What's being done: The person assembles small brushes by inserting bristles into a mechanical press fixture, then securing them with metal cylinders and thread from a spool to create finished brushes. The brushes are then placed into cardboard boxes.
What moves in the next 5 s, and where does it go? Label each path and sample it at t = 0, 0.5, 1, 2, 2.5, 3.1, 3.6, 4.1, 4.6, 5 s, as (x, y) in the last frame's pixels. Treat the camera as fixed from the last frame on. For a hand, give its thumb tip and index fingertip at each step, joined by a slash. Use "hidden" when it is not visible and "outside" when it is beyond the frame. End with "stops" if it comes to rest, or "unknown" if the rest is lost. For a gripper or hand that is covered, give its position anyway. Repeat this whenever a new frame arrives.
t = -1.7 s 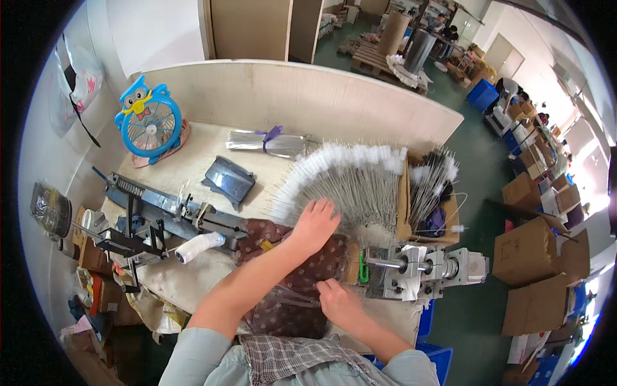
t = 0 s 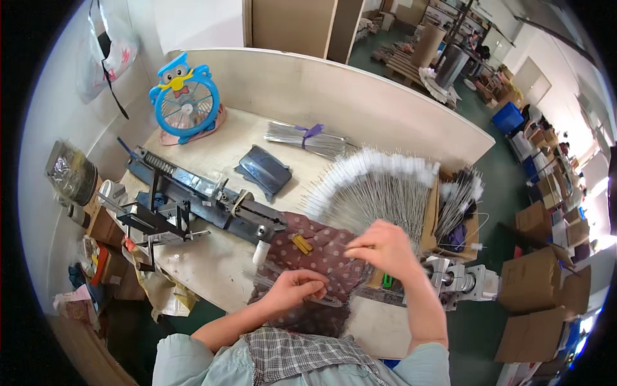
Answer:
white-wrapped press lever handle: (261, 252) (263, 246) (292, 262) (279, 254) (279, 254) (279, 254) hidden hidden hidden hidden
small brass cylinder: (300, 245) (300, 245) (300, 245) (302, 263) (334, 238) (345, 260) (303, 229) (296, 231) stops
small brass cylinder: (305, 242) (305, 242) (305, 242) (305, 258) (339, 234) (350, 255) (311, 229) (310, 237) stops
small tuft of white bristles: hidden hidden hidden hidden (305, 249) (332, 239) (304, 232) stops
thin metal wire stem: (335, 262) (292, 229) (300, 231) (313, 236) stops
left hand: (317, 285)/(323, 281) (254, 227)/(275, 241) (296, 251)/(296, 261) (193, 238)/(200, 242) (294, 254)/(300, 259) (328, 247)/(332, 249) (302, 237)/(308, 242) (282, 229)/(304, 234) (296, 235)/(302, 234) (302, 238)/(304, 233)
right hand: (351, 254)/(352, 249) (295, 233)/(298, 231) (308, 237)/(308, 229) (310, 263)/(311, 255) (344, 244)/(344, 235) (357, 261)/(357, 249) (313, 231)/(315, 225) (312, 237)/(315, 227) (310, 244)/(309, 229) (315, 246)/(314, 233)

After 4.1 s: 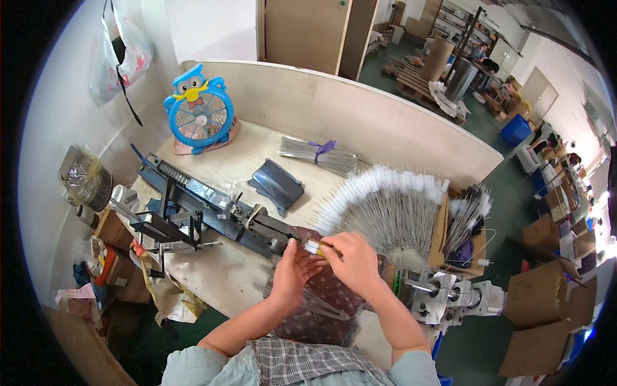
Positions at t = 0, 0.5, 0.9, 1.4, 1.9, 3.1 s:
left hand: (293, 242)/(314, 248) (306, 249)/(312, 248) (311, 252)/(314, 247) (301, 249)/(310, 249) (310, 252)/(312, 251) (288, 246)/(311, 248)
right hand: (321, 252)/(325, 242) (319, 258)/(320, 244) (325, 260)/(324, 247) (317, 260)/(318, 242) (324, 262)/(324, 247) (337, 266)/(339, 257)

